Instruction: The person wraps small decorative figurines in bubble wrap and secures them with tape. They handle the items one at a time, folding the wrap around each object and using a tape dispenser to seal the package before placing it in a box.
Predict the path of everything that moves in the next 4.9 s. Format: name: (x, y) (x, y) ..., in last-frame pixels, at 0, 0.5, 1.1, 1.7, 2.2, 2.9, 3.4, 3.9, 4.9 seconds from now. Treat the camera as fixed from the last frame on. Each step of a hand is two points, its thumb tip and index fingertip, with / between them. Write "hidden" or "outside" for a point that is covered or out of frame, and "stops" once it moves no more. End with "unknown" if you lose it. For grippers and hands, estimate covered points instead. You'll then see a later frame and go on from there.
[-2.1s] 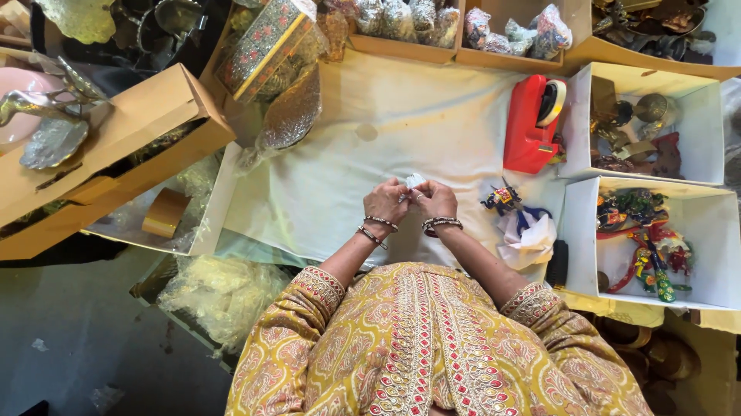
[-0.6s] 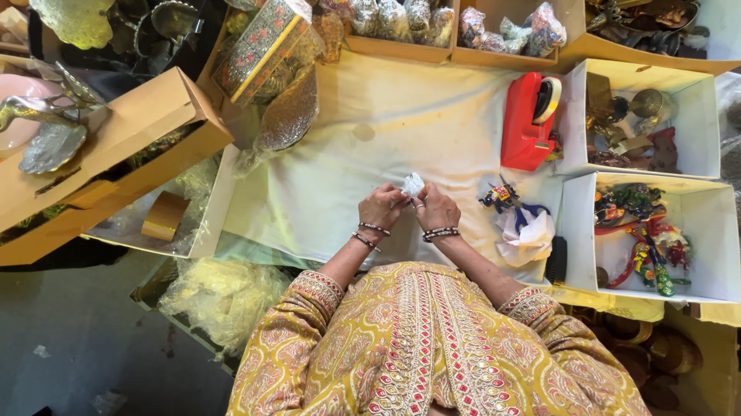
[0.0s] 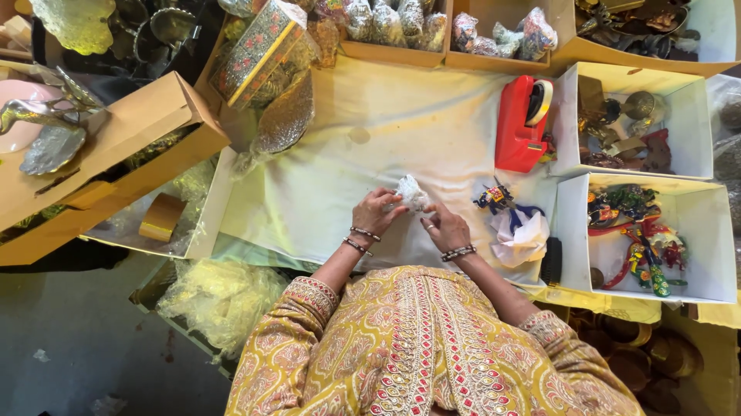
small bubble-wrapped golden figurine: (412, 194) (408, 195) (426, 183) (423, 170) (425, 167) (426, 167) (404, 148) (406, 150) (409, 166)
left hand: (403, 207)/(399, 201) (393, 211)/(396, 194) (424, 187)/(422, 175) (424, 170)/(419, 163) (428, 170)/(420, 160) (424, 184)/(419, 157) (403, 158)/(399, 161) (404, 165)/(399, 164) (389, 147)/(384, 126)
right hand: (423, 221)/(427, 211) (453, 216)/(452, 218) (446, 222)/(444, 222) (442, 226)/(440, 226) (446, 225)/(443, 224) (453, 215)/(452, 216) (451, 216)/(449, 217) (450, 215)/(448, 217) (416, 169)/(424, 153)

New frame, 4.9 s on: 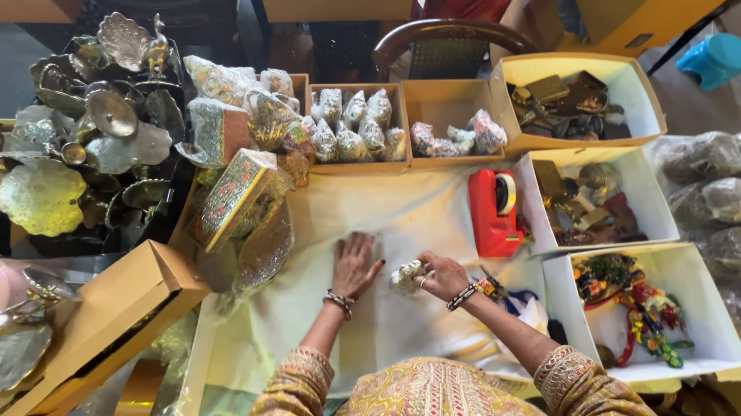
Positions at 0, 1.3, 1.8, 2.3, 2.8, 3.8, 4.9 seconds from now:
small bubble-wrapped golden figurine: (408, 276) (423, 102) (442, 117) stops
left hand: (383, 260)/(374, 239) (375, 246)/(366, 220) (380, 244)/(374, 218) (386, 255)/(380, 231) (381, 260)/(375, 238) (382, 268)/(369, 243) (436, 371)/(423, 344)
right hand: (416, 280)/(419, 261) (430, 102)/(430, 85) (416, 272)/(413, 267) (484, 338)/(485, 332) (499, 334)/(500, 326) (508, 353)/(508, 328) (510, 361)/(503, 349)

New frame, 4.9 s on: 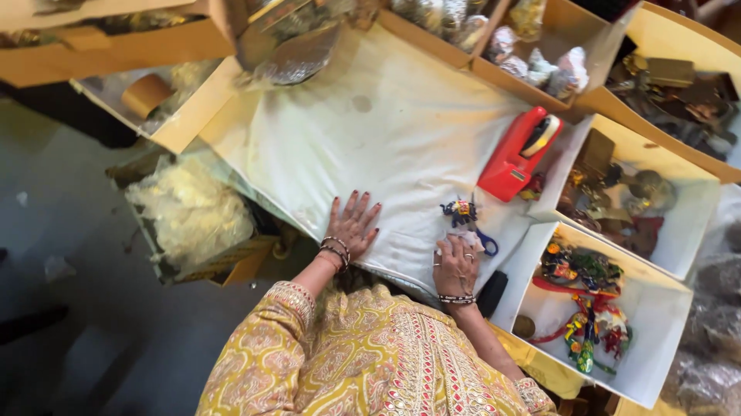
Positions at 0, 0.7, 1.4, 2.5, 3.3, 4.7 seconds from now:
clear bubble wrap sheet: hidden hidden hidden hidden (275, 212) (400, 219)
left hand: (374, 229)/(377, 202) (384, 246)/(391, 223) (282, 262)/(280, 245) (194, 194)/(188, 203) (293, 248)/(290, 219) (216, 218)/(187, 204)
right hand: (438, 256)/(440, 243) (452, 253)/(460, 246) (364, 260)/(379, 228) (370, 258)/(385, 228) (325, 232)/(327, 216) (434, 220)/(433, 220)

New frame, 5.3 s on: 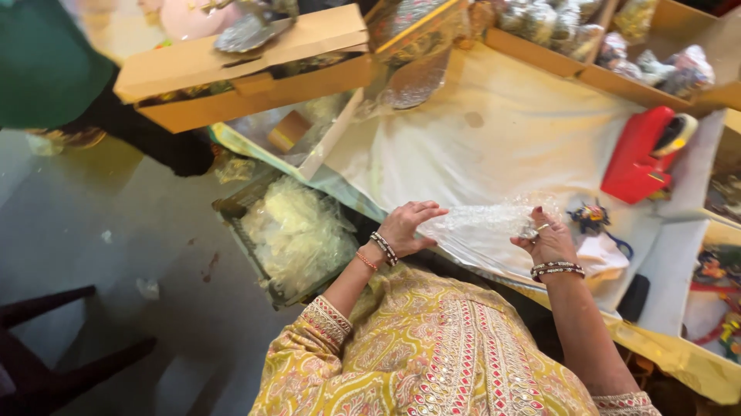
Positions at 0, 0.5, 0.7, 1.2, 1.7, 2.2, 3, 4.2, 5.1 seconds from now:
clear bubble wrap sheet: (486, 222) (486, 231) (498, 236) (523, 250) (509, 250) (512, 221) (478, 194) (501, 204) (500, 203)
left hand: (435, 244)/(446, 211) (430, 189)/(431, 198) (441, 185)/(444, 196) (474, 208)/(475, 218) (471, 221)/(469, 229) (470, 189)/(468, 201) (512, 235)/(515, 233) (483, 230)/(492, 213) (503, 199)/(495, 196)
right hand: (538, 210)/(531, 216) (550, 238)/(549, 229) (564, 247)/(559, 229) (581, 240)/(571, 235) (563, 238)/(557, 240) (580, 220)/(574, 223) (515, 229)/(516, 210) (529, 216)/(534, 206) (493, 239)/(505, 213)

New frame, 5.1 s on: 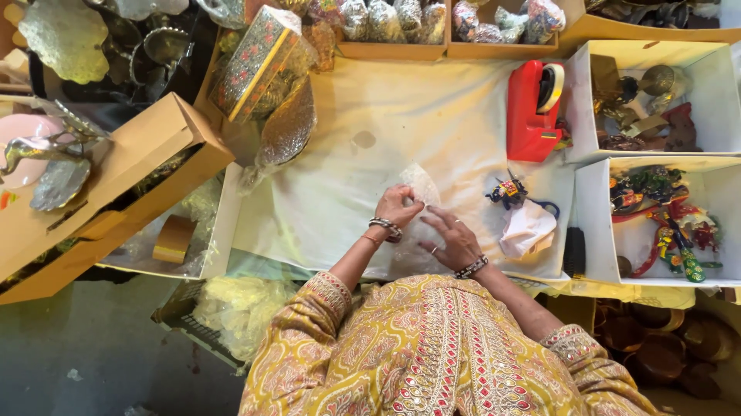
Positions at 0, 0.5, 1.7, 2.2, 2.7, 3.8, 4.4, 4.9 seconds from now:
clear bubble wrap sheet: (417, 208) (427, 216) (427, 213) (430, 208) (414, 195) (383, 182) (402, 200) (408, 201)
left hand: (420, 202)/(413, 201) (415, 217)/(422, 214) (409, 198)/(410, 197) (420, 212)/(421, 190) (387, 188)/(391, 183) (402, 187)/(403, 183) (426, 239)/(422, 217) (385, 243)/(376, 207)
right hand: (419, 248)/(422, 219) (438, 206)/(428, 207) (449, 195)/(452, 203) (439, 203)/(438, 197) (449, 201)/(448, 201) (439, 196)/(436, 194) (425, 215)/(425, 196) (440, 215)/(442, 193)

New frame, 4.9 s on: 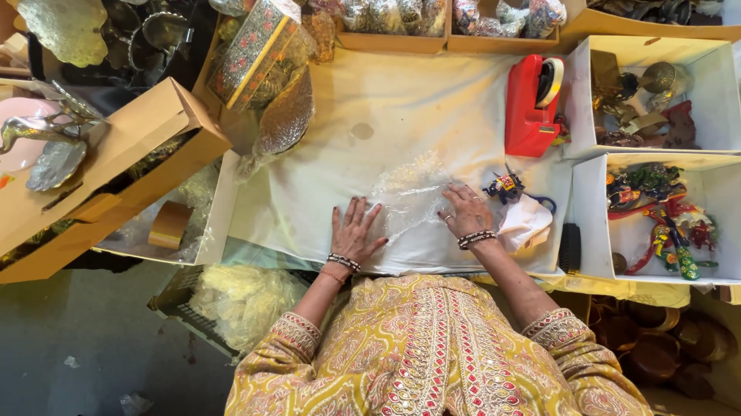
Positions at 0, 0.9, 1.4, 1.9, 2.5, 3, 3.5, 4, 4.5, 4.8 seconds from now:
clear bubble wrap sheet: (411, 199) (413, 213) (412, 211) (412, 212) (413, 214) (413, 212) (395, 199) (361, 185) (396, 198) (399, 199)
left hand: (386, 241)/(378, 204) (374, 199)/(370, 207) (364, 189)/(375, 204) (376, 206)/(374, 209) (380, 211)/(369, 204) (366, 218)/(361, 220) (346, 184)/(352, 188) (413, 204)/(413, 197) (421, 236)/(418, 235) (403, 203)/(401, 186)
right hand: (442, 214)/(445, 192) (410, 241)/(419, 191) stops

